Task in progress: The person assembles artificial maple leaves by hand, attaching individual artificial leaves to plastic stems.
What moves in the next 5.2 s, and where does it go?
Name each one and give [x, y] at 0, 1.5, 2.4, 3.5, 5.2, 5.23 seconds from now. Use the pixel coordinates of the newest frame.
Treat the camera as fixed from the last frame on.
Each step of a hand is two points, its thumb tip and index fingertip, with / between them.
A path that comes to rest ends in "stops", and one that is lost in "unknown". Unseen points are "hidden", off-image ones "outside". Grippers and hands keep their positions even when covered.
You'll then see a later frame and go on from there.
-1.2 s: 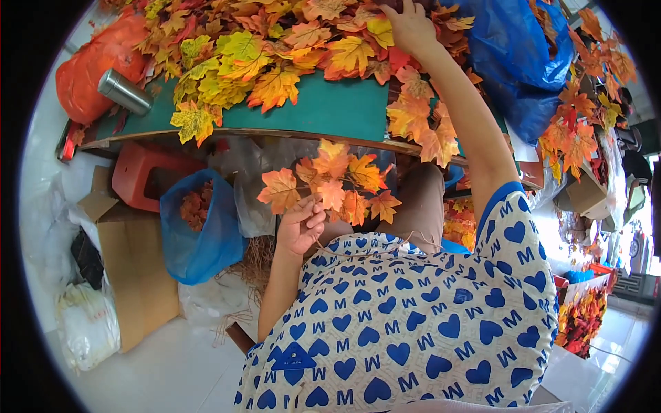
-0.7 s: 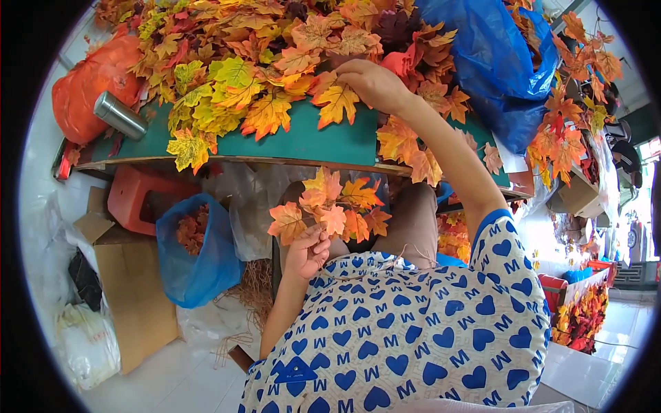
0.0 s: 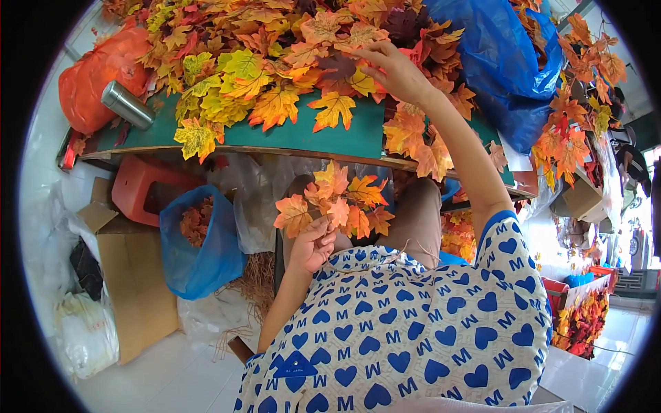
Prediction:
bunch of orange maple leaves on a stem: [333, 204] [333, 189] [325, 194] [319, 200] [330, 197] [328, 195]
dark purple maple leaf sprig: [337, 69] [385, 176] [373, 185] hidden [337, 159] [333, 159]
yellow maple leaf sprig: [362, 81] [362, 81] [362, 81] [362, 81] [360, 76] [368, 66]
left hand: [324, 223]/[332, 215] [355, 203]/[344, 177] [343, 206]/[337, 192] [327, 221]/[330, 214] [327, 214]/[329, 208] [328, 210]/[331, 203]
right hand: [370, 67]/[357, 53] [366, 190]/[369, 192] [349, 202]/[352, 196] [339, 202]/[338, 198] [362, 64]/[360, 63] [366, 81]/[363, 80]

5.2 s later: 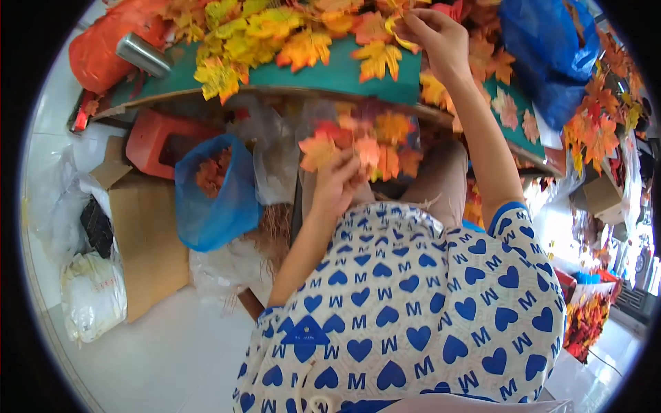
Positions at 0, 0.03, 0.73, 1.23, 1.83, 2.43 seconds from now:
dark purple maple leaf sprig: [370, 109] [367, 108] [391, 97] stops
yellow maple leaf sprig: [401, 28] [410, 19] [427, 127] [413, 128] stops
left hand: [355, 165]/[358, 159] [357, 161]/[360, 153] [386, 152]/[384, 142] [391, 157]/[387, 143] stops
right hand: [405, 15]/[401, 15] [408, 31]/[404, 31] [408, 140]/[407, 131] [403, 145]/[402, 144] [401, 150]/[401, 149] [400, 152]/[401, 151]

